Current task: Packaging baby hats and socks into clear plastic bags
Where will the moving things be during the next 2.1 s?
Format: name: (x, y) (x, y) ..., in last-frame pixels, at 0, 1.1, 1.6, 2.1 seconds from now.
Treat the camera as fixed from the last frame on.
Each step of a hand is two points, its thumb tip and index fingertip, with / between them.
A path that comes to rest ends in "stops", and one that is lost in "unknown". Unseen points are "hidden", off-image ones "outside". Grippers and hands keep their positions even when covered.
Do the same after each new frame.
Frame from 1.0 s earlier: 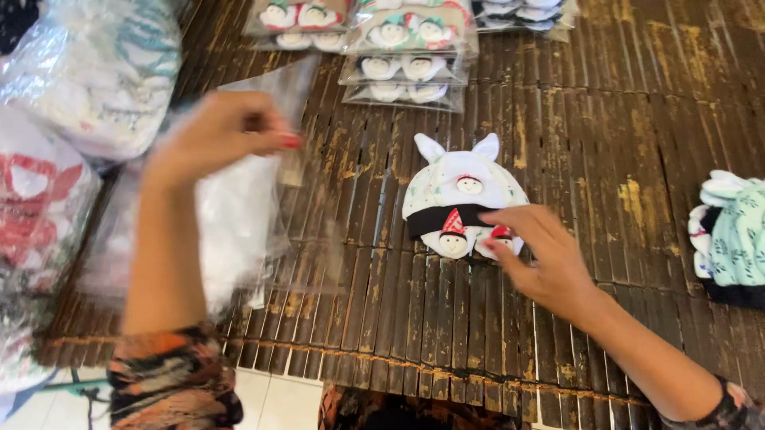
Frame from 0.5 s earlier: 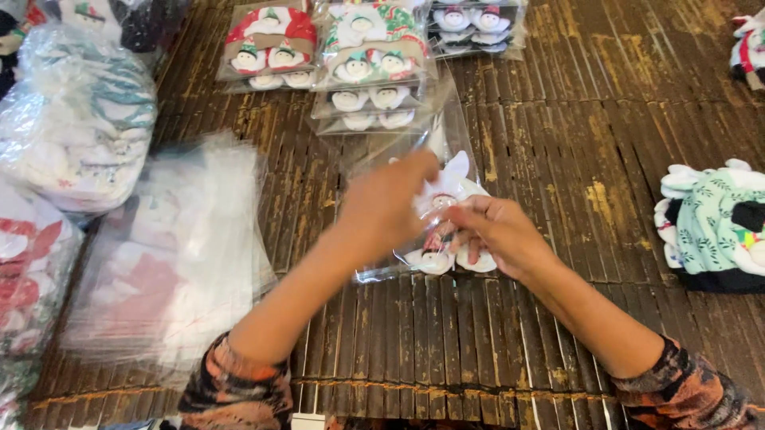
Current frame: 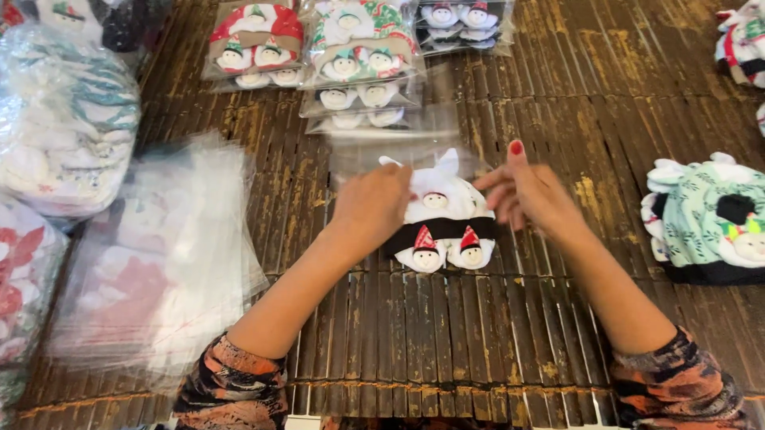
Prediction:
clear plastic bag: (400, 161) (393, 173) (393, 174) (397, 178)
white eared baby hat with socks: (439, 215) (475, 215) (473, 209) (574, 168)
left hand: (405, 196)/(401, 188) (457, 223)/(456, 210) (434, 198)/(439, 193) (444, 202)/(448, 205)
right hand: (511, 150)/(487, 191) (487, 227)/(487, 205) (487, 251)/(481, 220) (582, 245)/(600, 188)

